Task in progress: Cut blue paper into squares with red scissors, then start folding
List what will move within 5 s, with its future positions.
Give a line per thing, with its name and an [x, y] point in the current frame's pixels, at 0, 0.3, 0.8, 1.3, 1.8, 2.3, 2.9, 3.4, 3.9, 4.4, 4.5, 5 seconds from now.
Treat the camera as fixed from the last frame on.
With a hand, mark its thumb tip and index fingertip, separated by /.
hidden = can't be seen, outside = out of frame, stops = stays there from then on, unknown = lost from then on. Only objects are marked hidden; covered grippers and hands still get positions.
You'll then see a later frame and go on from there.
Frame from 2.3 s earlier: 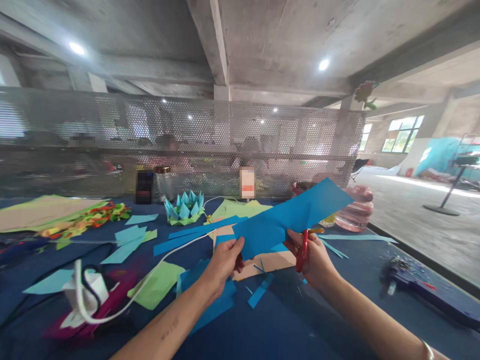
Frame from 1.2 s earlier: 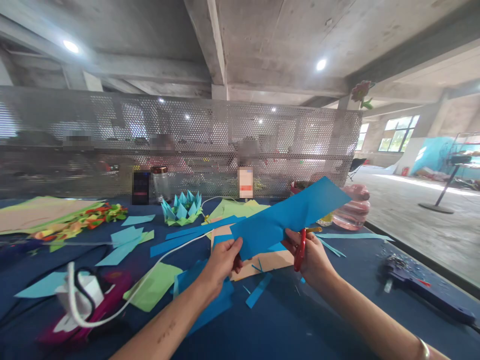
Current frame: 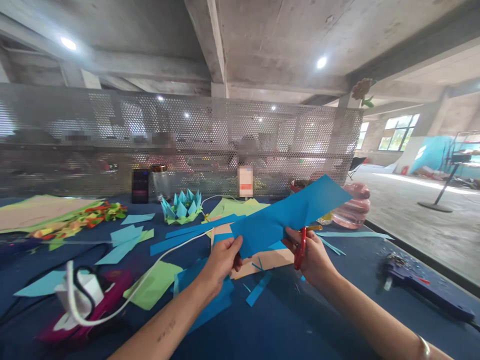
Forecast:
red scissors: [301, 247] [300, 248] [293, 252] [292, 252] [291, 254] [289, 256] [289, 257] [294, 251] [297, 250] [296, 253] [293, 252] [288, 252]
blue paper sheet: [283, 215] [283, 215] [282, 216] [279, 219] [276, 220] [273, 221] [273, 221] [282, 219] [281, 221] [281, 218] [277, 223] [268, 225]
green paper square: [154, 284] [154, 284] [154, 284] [154, 284] [154, 284] [154, 284] [154, 284] [154, 284] [221, 260] [266, 244] [264, 246] [256, 259]
left hand: [247, 234]/[239, 254] [246, 232]/[237, 252] [245, 232]/[236, 254] [247, 235]/[241, 257] [250, 233]/[252, 240] [250, 235]/[255, 231] [250, 235]/[254, 232] [206, 264]/[213, 257] [164, 266]/[169, 271] [262, 225]/[256, 230] [263, 228]/[258, 231] [256, 245]/[254, 245]
right hand: [285, 227]/[298, 235] [285, 227]/[298, 236] [277, 232]/[285, 238] [276, 234]/[288, 242] [273, 238]/[281, 241] [269, 241]/[280, 245] [269, 243]/[277, 245] [277, 234]/[285, 235] [280, 235]/[290, 233] [277, 240]/[285, 238] [275, 242]/[280, 237] [271, 250]/[274, 241]

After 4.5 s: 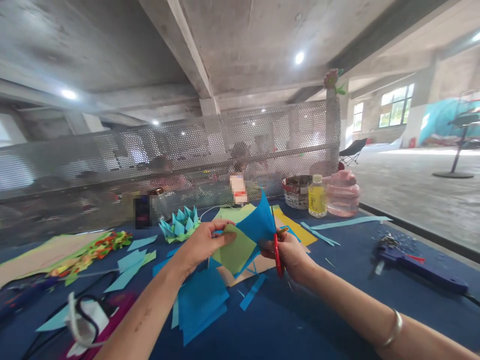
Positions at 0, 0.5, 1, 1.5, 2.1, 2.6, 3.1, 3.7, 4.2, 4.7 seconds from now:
blue paper sheet: [259, 224] [252, 228] [249, 223] [251, 221] [257, 226] [257, 224] [256, 226] [251, 229] stops
green paper square: [235, 250] [235, 263] [235, 265] [230, 252] [166, 293] [161, 298] stops
left hand: [240, 232]/[239, 235] [240, 249]/[239, 250] [238, 250]/[234, 256] [232, 240]/[228, 241] [163, 276]/[169, 268] [239, 256]/[245, 250] [244, 239]/[252, 244] [238, 244]/[247, 249] [237, 245]/[247, 252] [236, 243]/[244, 249]
right hand: [258, 243]/[265, 237] [255, 252]/[260, 242] [255, 253]/[261, 245] [258, 245]/[266, 241] [262, 237]/[272, 234] [261, 238]/[272, 235] [258, 241]/[270, 240] [252, 246]/[261, 243] [252, 246]/[260, 242] [255, 239]/[263, 237]

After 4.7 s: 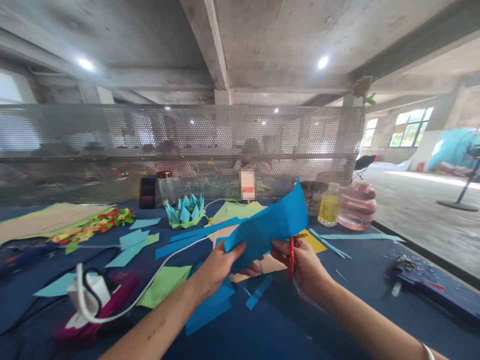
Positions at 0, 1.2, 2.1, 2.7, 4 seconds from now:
red scissors: [291, 257] [274, 261] [279, 257] stops
blue paper sheet: [268, 227] [247, 201] [262, 213] stops
left hand: [252, 241]/[256, 248] [229, 221]/[235, 225] [242, 230]/[248, 237] [239, 227]/[241, 241] [241, 232]/[246, 236]
right hand: [272, 240]/[278, 239] [258, 258]/[259, 263] [260, 248]/[271, 265] [263, 250]/[271, 266] [260, 251]/[273, 270]

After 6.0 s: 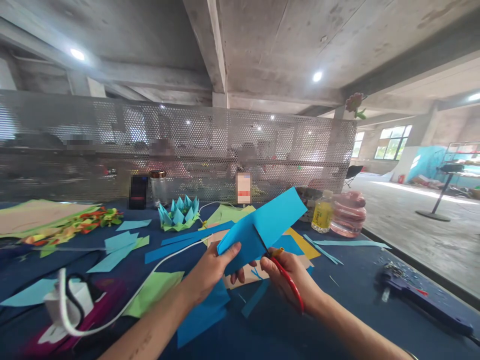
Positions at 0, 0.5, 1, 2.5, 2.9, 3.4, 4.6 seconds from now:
red scissors: [277, 265] [279, 264] [278, 263] [279, 261] [282, 257] [280, 259] [288, 254]
blue paper sheet: [259, 229] [247, 247] [245, 250] [248, 256] [249, 257] [255, 287] [251, 256]
left hand: [246, 242]/[246, 257] [249, 246]/[256, 256] [249, 247]/[256, 262] [253, 252]/[258, 257] [254, 255]/[256, 267] [262, 278]/[262, 297] [251, 255]/[243, 257]
right hand: [260, 256]/[258, 271] [264, 256]/[268, 278] [263, 257]/[261, 277] [266, 254]/[276, 271] [269, 246]/[275, 267] [261, 264]/[267, 266] [268, 247]/[272, 254]

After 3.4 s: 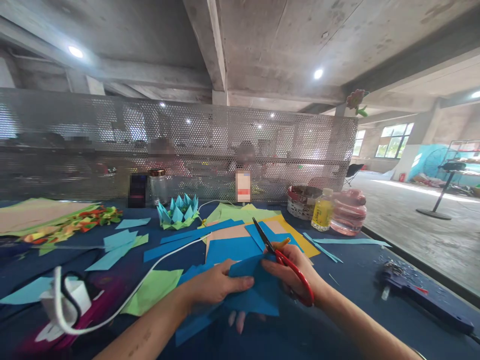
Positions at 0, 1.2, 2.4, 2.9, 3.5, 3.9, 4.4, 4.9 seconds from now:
red scissors: [279, 257] [287, 252] [279, 250] [271, 262] stops
blue paper sheet: [253, 285] [250, 254] [233, 235] [230, 231] [230, 232] [230, 232] [230, 232] [237, 240]
left hand: [261, 277]/[261, 295] [250, 253]/[242, 255] [236, 233]/[235, 235] [234, 230]/[229, 237] [236, 231]/[232, 234] [235, 233]/[229, 239] [235, 232]/[228, 240] [241, 237]/[246, 229]
right hand: [260, 262]/[266, 265] [267, 245]/[271, 252] [266, 242]/[271, 256] [255, 261]/[268, 273] [254, 259]/[268, 275] [254, 259]/[269, 274] [253, 264]/[272, 275] [258, 258]/[268, 277]

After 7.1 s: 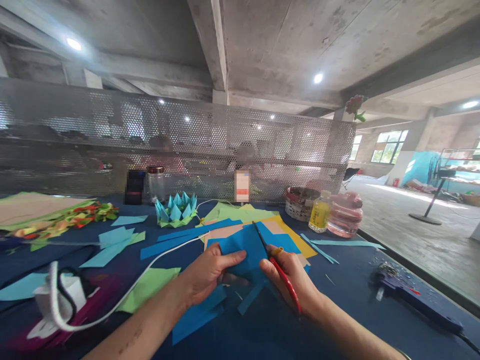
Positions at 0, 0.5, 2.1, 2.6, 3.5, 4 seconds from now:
red scissors: [273, 261] [275, 260] [273, 253] [268, 259] [287, 238] [279, 240]
blue paper sheet: [244, 253] [249, 261] [240, 251] [241, 264] [235, 249] [233, 245]
left hand: [251, 250]/[249, 246] [253, 254]/[249, 250] [222, 240]/[218, 247] [230, 268]/[235, 242] [236, 244]/[232, 250] [233, 239]/[232, 240]
right hand: [259, 261]/[275, 272] [262, 256]/[277, 270] [258, 257]/[263, 248] [255, 267]/[259, 259] [280, 245]/[286, 237] [276, 254]/[283, 237]

